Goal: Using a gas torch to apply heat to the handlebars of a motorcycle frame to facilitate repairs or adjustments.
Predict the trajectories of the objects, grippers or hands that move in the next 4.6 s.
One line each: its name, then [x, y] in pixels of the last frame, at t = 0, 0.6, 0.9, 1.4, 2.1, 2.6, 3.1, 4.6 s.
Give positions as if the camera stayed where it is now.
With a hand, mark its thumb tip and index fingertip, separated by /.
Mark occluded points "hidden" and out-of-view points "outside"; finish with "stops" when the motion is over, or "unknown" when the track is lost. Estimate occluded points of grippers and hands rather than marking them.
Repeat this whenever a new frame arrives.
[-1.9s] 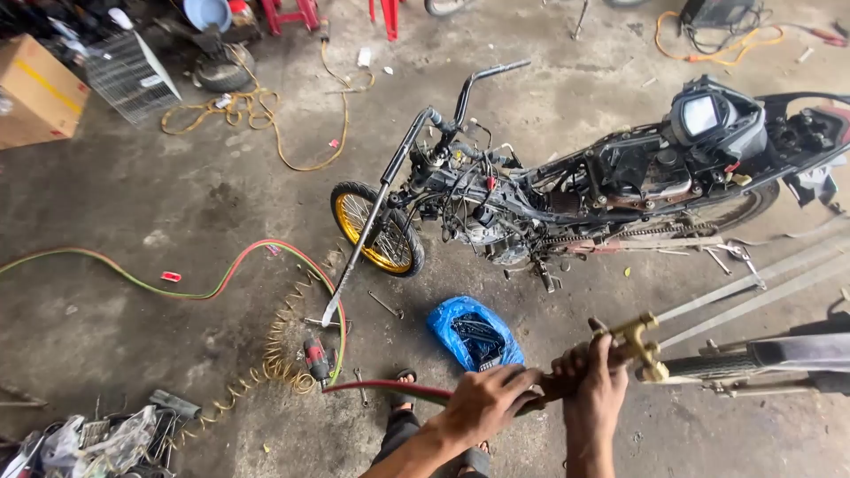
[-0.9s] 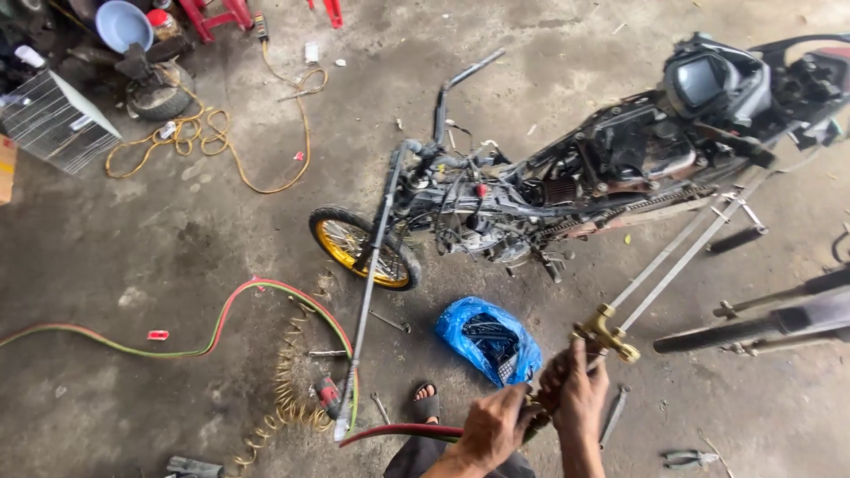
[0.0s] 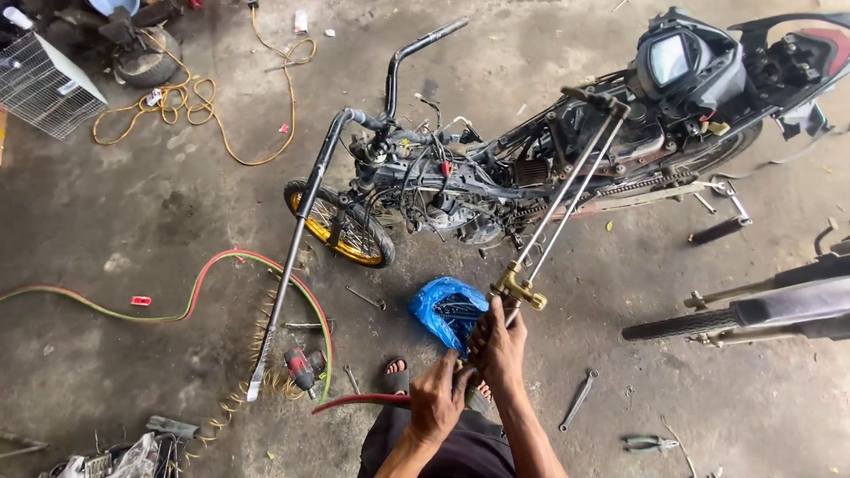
brass and steel gas torch: [515, 288] [515, 286] [502, 308] [501, 327] [504, 316] [486, 313] [438, 323] [399, 326]
small yellow lighter: hidden [394, 379] [400, 316] [482, 157] [488, 256] [447, 329] [390, 336] [349, 353]
left hand: [472, 369]/[458, 349] [415, 395]/[391, 368] [407, 303]/[406, 329] [481, 130]/[491, 129] [490, 224]/[502, 235] [479, 340]/[467, 321] [418, 339]/[426, 340] [366, 353]/[370, 335]
right hand: [495, 299]/[492, 315] [496, 299]/[498, 328] [485, 322]/[483, 343] [484, 343]/[471, 325] [488, 334]/[475, 319] [492, 327]/[467, 361] [440, 336]/[422, 367] [393, 341]/[383, 349]

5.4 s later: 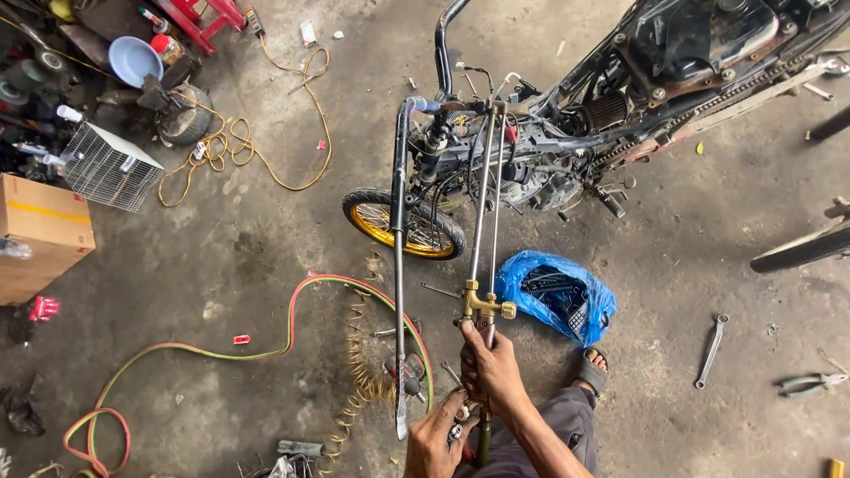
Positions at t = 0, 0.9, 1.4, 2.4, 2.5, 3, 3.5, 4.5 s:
right hand: [463, 322]/[479, 351] [458, 318]/[475, 347] [457, 320]/[471, 343] [455, 322]/[465, 339] [454, 321]/[465, 338] [452, 321]/[466, 339] [453, 321]/[472, 339] [455, 321]/[484, 343]

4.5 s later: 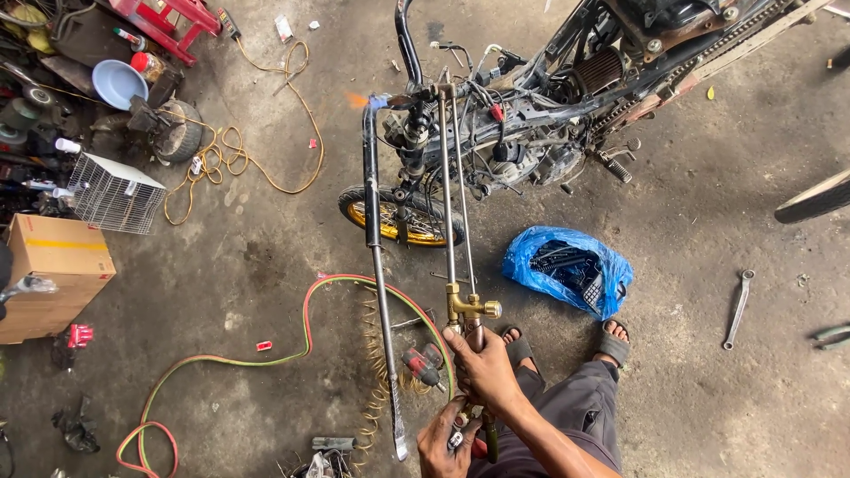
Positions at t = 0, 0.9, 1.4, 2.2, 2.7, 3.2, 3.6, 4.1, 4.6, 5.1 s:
brass and steel gas torch: [465, 305] [464, 309] [462, 309] [464, 309] [464, 309] [463, 310] [456, 309] [445, 310] stops
small yellow lighter: [456, 439] [454, 441] [453, 442] [452, 443] [453, 443] [454, 445] [445, 439] [436, 434] stops
left hand: [478, 422]/[460, 398] [478, 424]/[458, 399] [478, 424]/[457, 400] [477, 424]/[457, 401] [477, 424]/[456, 401] [478, 426]/[459, 403] [469, 421]/[450, 398] [458, 416]/[445, 393] stops
right hand: [446, 331]/[478, 350] [445, 333]/[471, 351] [443, 333]/[466, 353] [445, 332]/[468, 351] [445, 332]/[467, 352] [447, 334]/[470, 353] [443, 331]/[470, 352] [436, 332]/[452, 348] [433, 332]/[448, 349] [432, 332]/[453, 354]

